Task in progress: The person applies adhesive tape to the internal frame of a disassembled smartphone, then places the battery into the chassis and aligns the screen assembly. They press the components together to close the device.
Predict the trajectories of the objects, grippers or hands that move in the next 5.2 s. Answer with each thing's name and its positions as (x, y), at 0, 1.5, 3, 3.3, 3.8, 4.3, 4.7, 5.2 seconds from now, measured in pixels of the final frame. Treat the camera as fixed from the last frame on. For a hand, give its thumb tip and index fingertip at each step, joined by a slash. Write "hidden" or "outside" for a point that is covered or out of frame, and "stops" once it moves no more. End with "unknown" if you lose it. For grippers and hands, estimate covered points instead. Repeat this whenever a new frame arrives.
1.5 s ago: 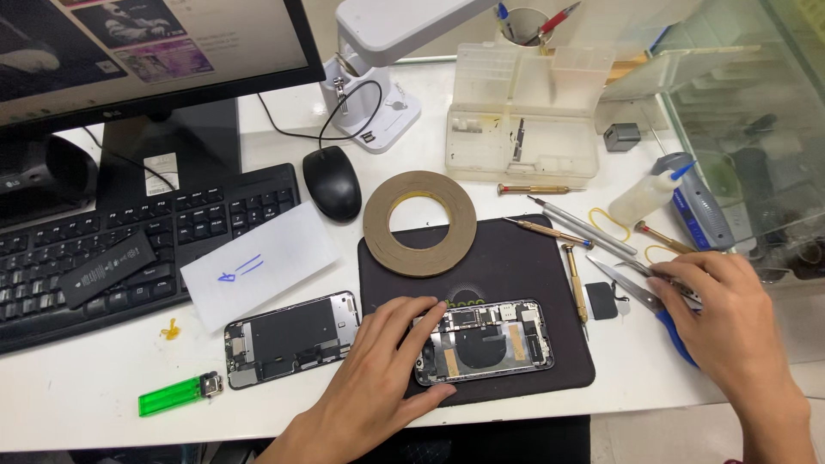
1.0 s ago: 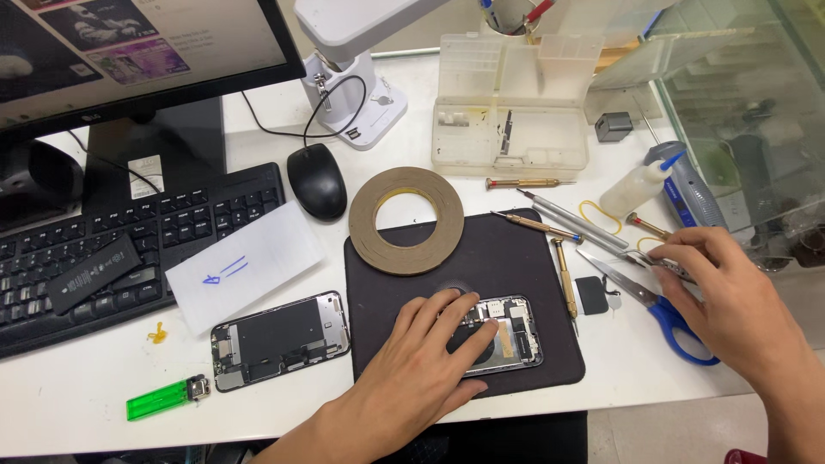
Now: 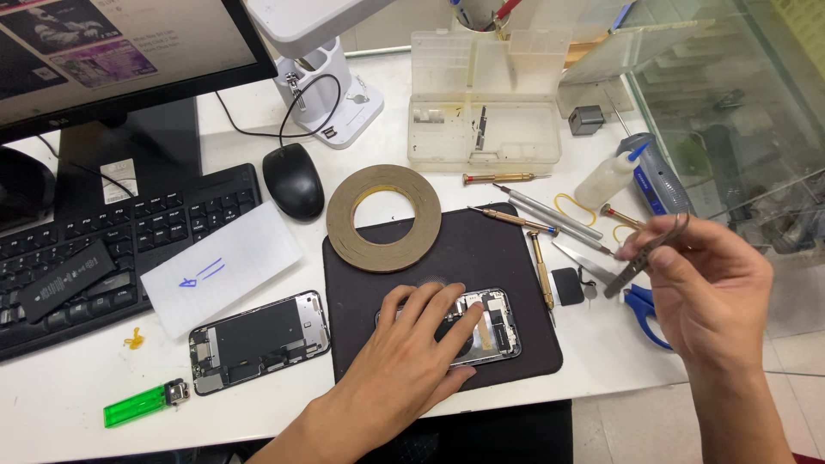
curved metal tweezers: (644, 255) (537, 366) stops
right hand: (657, 250)/(654, 227) (521, 378)/(511, 353) (526, 380)/(515, 352) (526, 376)/(516, 353) (522, 379)/(512, 349) stops

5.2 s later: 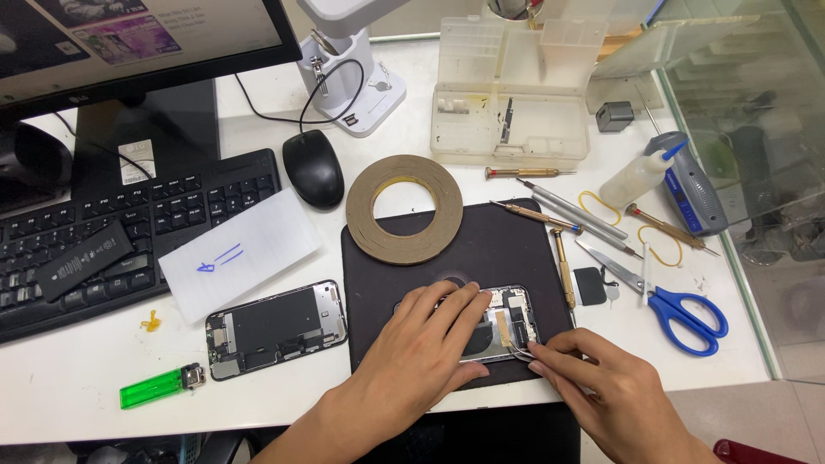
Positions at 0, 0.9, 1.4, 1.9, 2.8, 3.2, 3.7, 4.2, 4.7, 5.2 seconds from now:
curved metal tweezers: (554, 361) (551, 353) (552, 352) (534, 365) (493, 349) (491, 342) (491, 340) (492, 338) (494, 343) (493, 349)
tan tape backing strip: (503, 327) (503, 327) (502, 329) (481, 353) (357, 299) stops
left hand: (484, 379)/(482, 296) (483, 379)/(481, 298) (482, 379)/(480, 298) (473, 369)/(477, 329) (422, 396)/(406, 310) (418, 394)/(404, 309) (419, 395)/(405, 309) (419, 397)/(405, 309) (419, 395)/(411, 313) (419, 395)/(403, 307)
right hand: (538, 373)/(528, 342) (557, 386)/(527, 339) (571, 384)/(537, 334) (543, 389)/(520, 352) (483, 374)/(461, 339) (475, 364)/(456, 331) (476, 362)/(452, 331) (471, 355)/(456, 330) (473, 360)/(458, 338) (492, 364)/(463, 343)

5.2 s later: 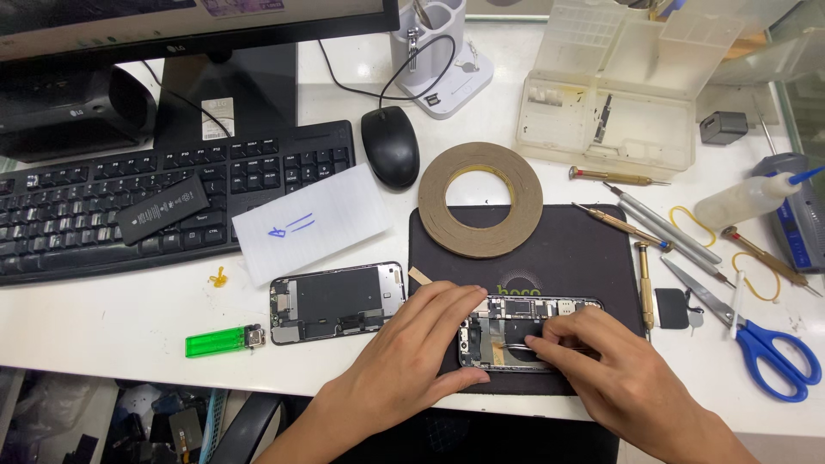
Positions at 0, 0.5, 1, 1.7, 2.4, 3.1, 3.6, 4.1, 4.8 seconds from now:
curved metal tweezers: (554, 349) (542, 369) (655, 325) (632, 316) (647, 294) (655, 307) stops
black phone battery: (162, 210) (162, 210) (162, 210) (162, 210) (162, 210) (162, 210) (162, 210) (176, 202) (147, 200)
tan tape backing strip: (498, 353) (489, 371) (418, 275) stops
left hand: (487, 385)/(479, 293) (499, 409)/(494, 362) (407, 289)/(418, 266) (421, 298)/(423, 263) (389, 347)/(390, 273) (439, 306)/(408, 304) (315, 337)/(341, 293) (203, 238)/(176, 189) (145, 231)/(110, 211)
right hand: (560, 365)/(534, 339) (553, 378)/(534, 354) (654, 330)/(654, 304) (626, 317)/(630, 293) (635, 293)/(645, 268) (749, 307)/(755, 291) (726, 312)/(723, 297) unknown

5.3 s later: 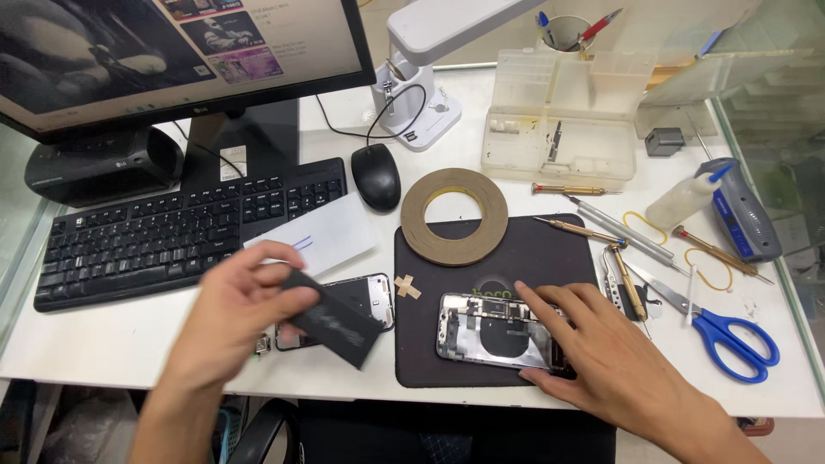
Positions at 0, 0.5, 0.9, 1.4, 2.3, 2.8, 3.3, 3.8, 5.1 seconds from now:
open smartphone chassis: (503, 333) (484, 335) (484, 335) (484, 335) (490, 330) (492, 331) (492, 336) stops
black phone battery: (331, 318) (468, 343) (476, 331) (477, 324) (481, 314) (482, 314) (480, 318) stops
left hand: (304, 294)/(302, 272) (474, 315)/(467, 299) (490, 302)/(491, 293) (482, 328)/(483, 281) (467, 387)/(480, 289) (469, 390)/(481, 290) (466, 388)/(486, 291) (466, 390)/(485, 294) (472, 395)/(483, 304)
right hand: (522, 374)/(519, 279) (517, 410)/(542, 326) (506, 310)/(501, 281) (498, 300)/(488, 286) (528, 303)/(521, 290) (525, 382)/(512, 348) (522, 381)/(511, 351) (521, 388)/(510, 352) (517, 382)/(507, 355)

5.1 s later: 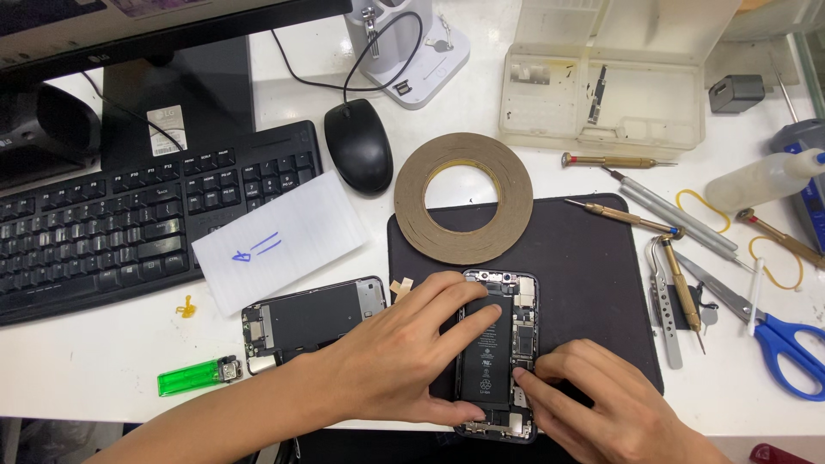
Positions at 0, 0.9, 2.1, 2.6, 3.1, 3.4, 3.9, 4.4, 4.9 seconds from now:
open smartphone chassis: (498, 356) (494, 357) (491, 353) (487, 362) (488, 407) (491, 432) (494, 442) (494, 446) (491, 454)
black phone battery: (487, 352) (484, 354) (481, 347) (474, 358) (473, 405) (477, 431) (479, 444) (479, 447) (475, 459)
left hand: (475, 424)/(490, 313) (470, 421)/(489, 320) (468, 334)/(448, 307) (477, 333)/(445, 353) (465, 385)/(471, 390) (466, 415)/(473, 410) (471, 424)/(486, 406) (472, 430)/(483, 407) (473, 463)/(471, 443)
right hand: (527, 400)/(517, 372) (530, 409)/(514, 372) (446, 420)/(537, 337) (433, 407)/(531, 350) (487, 420)/(494, 363) (492, 435)/(498, 379) (492, 448)/(496, 391) (489, 459)/(485, 399) outside/(491, 410)

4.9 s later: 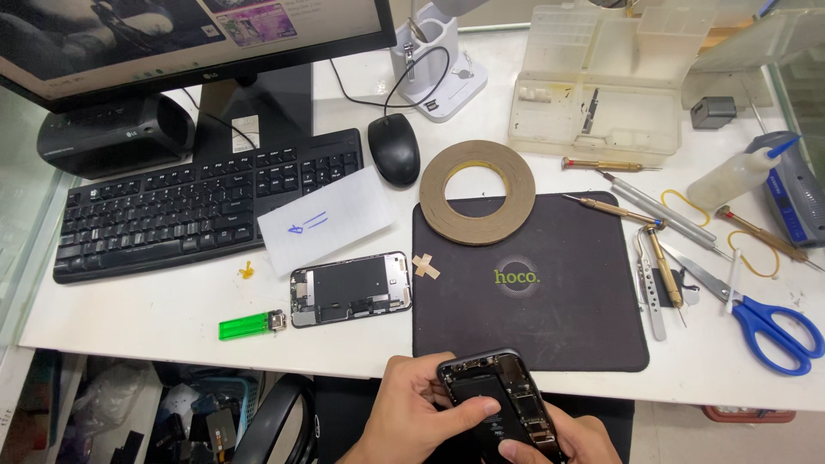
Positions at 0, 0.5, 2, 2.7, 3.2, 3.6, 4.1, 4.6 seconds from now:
open smartphone chassis: (505, 415) (493, 433) (486, 421) (519, 382) (502, 378) (498, 383) stops
black phone battery: (490, 419) hidden hidden (506, 392) (485, 386) stops
left hand: (487, 402)/(486, 390) (489, 431)/(490, 416) (463, 416)/(483, 351) (491, 381)/(494, 360) (507, 392)/(491, 352) (509, 393)/(490, 359) stops
right hand: (507, 439)/(507, 391) (517, 454)/(513, 433) (552, 445)/(546, 427) (539, 406)/(550, 387) (522, 407)/(531, 381) (515, 414)/(522, 385) stops

